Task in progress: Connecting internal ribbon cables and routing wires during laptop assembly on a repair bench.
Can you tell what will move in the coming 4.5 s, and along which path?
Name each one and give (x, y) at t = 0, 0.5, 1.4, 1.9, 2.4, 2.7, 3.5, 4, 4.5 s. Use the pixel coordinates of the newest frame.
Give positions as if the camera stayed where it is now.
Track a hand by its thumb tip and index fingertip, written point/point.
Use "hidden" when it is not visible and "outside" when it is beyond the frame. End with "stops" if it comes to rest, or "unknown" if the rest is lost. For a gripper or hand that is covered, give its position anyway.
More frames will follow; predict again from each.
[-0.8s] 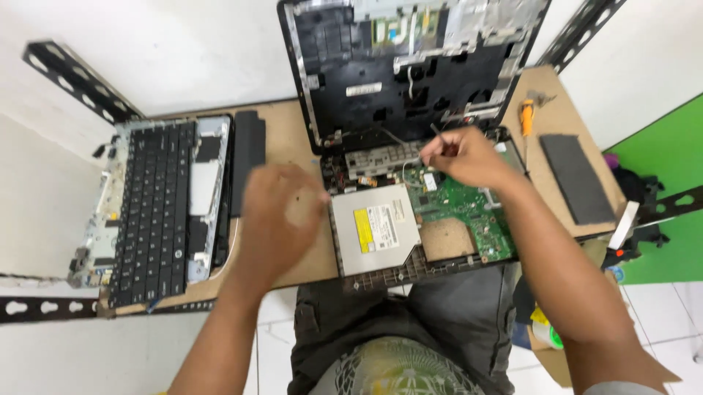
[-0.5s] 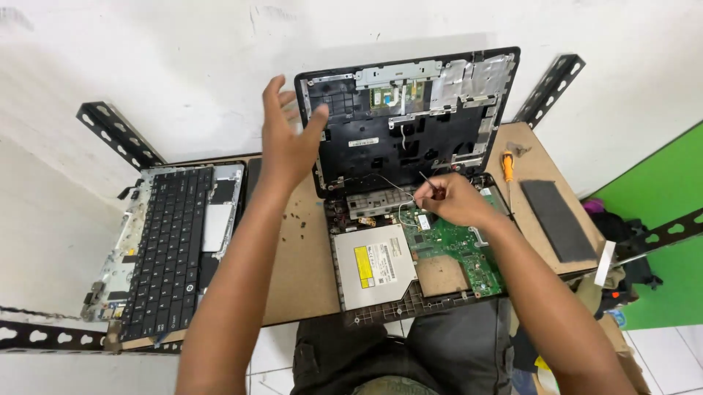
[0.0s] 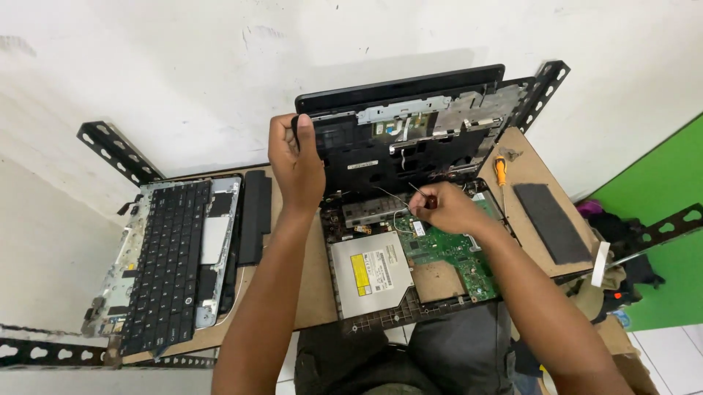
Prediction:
black laptop palmrest cover: (409, 140) (418, 166) stops
thin black laptop wire: (418, 192) (416, 195) (415, 196) (414, 196) (417, 201) (416, 202) (405, 209) (394, 205) (393, 204)
left hand: (300, 120)/(308, 137) (307, 165)/(316, 172) (301, 173)/(315, 171) (301, 173)/(315, 173) (302, 176)/(316, 176) (303, 175)/(317, 175) stops
right hand: (415, 215)/(411, 213) (417, 216)/(412, 215) (413, 215)/(408, 214) (413, 217)/(407, 215) (418, 215)/(410, 217) (416, 216)/(409, 218) (416, 227)/(409, 225) (417, 228)/(398, 215) (428, 228)/(401, 214)

